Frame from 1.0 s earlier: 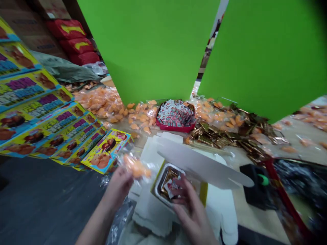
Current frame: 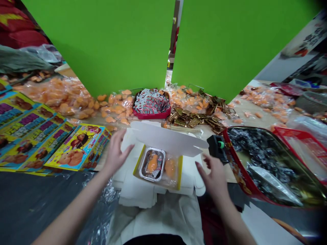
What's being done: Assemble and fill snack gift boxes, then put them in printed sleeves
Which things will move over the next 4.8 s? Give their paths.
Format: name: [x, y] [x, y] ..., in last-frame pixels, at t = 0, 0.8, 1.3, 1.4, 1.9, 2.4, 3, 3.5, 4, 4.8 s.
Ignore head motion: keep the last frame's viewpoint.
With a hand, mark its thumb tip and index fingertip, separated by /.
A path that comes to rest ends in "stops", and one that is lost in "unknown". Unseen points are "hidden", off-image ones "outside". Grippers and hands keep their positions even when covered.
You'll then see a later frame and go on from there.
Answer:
yellow and blue printed snack box: [160, 165] [161, 177] [163, 158] [163, 159] [162, 157] [162, 156] [162, 163] [167, 152] [160, 154] [163, 152]
small foil tray: [273, 184] [273, 184] [273, 184] [273, 184] [273, 184] [273, 184] [273, 184] [273, 176] [262, 156] [262, 156]
left hand: [135, 145]/[131, 131] [140, 180]/[147, 164] [150, 162]/[147, 150] [149, 160]/[147, 150] [145, 154]/[133, 133] [139, 142]/[144, 137] [143, 184]/[149, 162] [156, 160]/[164, 151] [151, 159]/[157, 151] [154, 159]/[162, 150]
right hand: [195, 161]/[198, 154] [181, 194]/[182, 174] [194, 144]/[188, 143] [190, 142]/[187, 148] [183, 165]/[183, 151] [181, 160]/[182, 148] [181, 169]/[184, 159] [272, 185]/[273, 178] [257, 159]/[254, 158] [236, 158]/[231, 161]

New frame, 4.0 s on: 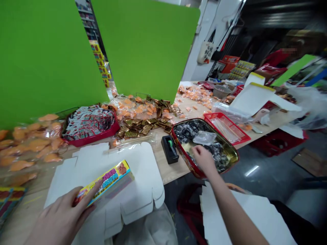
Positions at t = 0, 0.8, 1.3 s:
yellow and blue printed snack box: [106, 184] [107, 181] [116, 181]
left hand: [86, 201]/[98, 185] [87, 200]/[100, 182] [94, 202]/[105, 187]
right hand: [193, 148]/[192, 147] [179, 153]/[179, 157] [164, 169]/[163, 171]

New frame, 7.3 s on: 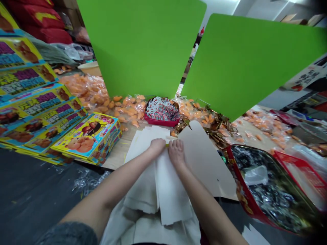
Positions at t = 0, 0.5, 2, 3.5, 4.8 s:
small foil tray: [255, 176] [255, 176] [255, 176] [255, 176] [157, 170]
left hand: [167, 148]/[166, 142] [160, 182]/[162, 181] unknown
right hand: [171, 149]/[170, 144] [185, 225]/[179, 213] [174, 185]/[170, 189] [186, 181]/[183, 177] unknown

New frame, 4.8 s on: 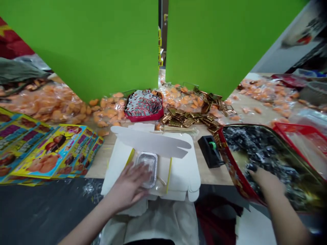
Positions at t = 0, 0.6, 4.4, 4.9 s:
yellow and blue printed snack box: [149, 167] [152, 168] [157, 167] [157, 167]
clear packet of orange snacks: hidden hidden [105, 114] [116, 122]
clear packet of orange snacks: hidden hidden [186, 106] [187, 118]
left hand: [143, 186]/[147, 170] [139, 193]/[140, 180] [123, 117]/[114, 109] [119, 117]/[115, 120]

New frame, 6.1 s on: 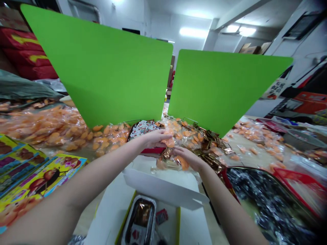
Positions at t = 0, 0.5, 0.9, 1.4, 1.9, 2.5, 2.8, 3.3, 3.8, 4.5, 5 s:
yellow and blue printed snack box: [153, 214] [153, 214] [153, 214] [153, 214] [152, 216] [158, 210] [156, 208] [157, 205] [158, 206] [159, 207] [155, 205]
clear packet of orange snacks: [168, 143] [103, 225] [144, 228] [146, 235] [146, 235] hidden hidden hidden hidden hidden hidden
clear packet of orange snacks: [181, 161] [174, 198] [166, 235] [166, 240] [166, 240] hidden hidden hidden hidden hidden hidden
left hand: [173, 139]/[173, 138] [112, 205]/[116, 182] [148, 218]/[149, 211] [137, 198]/[131, 183] [126, 218]/[137, 205] [133, 242]/[137, 204] [138, 223]/[137, 205] [140, 217]/[132, 184] [130, 191]/[137, 183] [145, 234]/[162, 213] [144, 223]/[160, 207]

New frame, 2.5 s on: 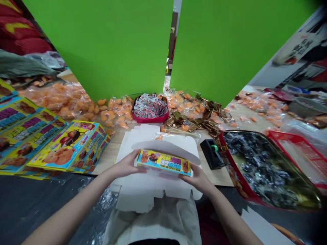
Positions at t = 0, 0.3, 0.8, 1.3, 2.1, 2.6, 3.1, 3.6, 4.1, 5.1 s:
yellow and blue printed snack box: [163, 163] [162, 161] [163, 159] [163, 159] [165, 160] [162, 158] [163, 157] [162, 158] [166, 158] [58, 135]
left hand: [146, 171]/[146, 152] [148, 162]/[146, 153] [149, 159]/[141, 140] [139, 142]/[145, 138] [154, 168]/[166, 156] [153, 163]/[165, 154] [154, 162]/[164, 154] [154, 167]/[161, 164] [152, 169]/[164, 162] [60, 161]/[53, 141]
right hand: [181, 174]/[179, 162] [190, 146]/[187, 150] [189, 161]/[184, 153] [182, 165]/[181, 154] [193, 167]/[196, 155] [217, 161]/[220, 160] [224, 163]/[222, 169] [182, 171]/[179, 166] [165, 164]/[172, 154] unknown

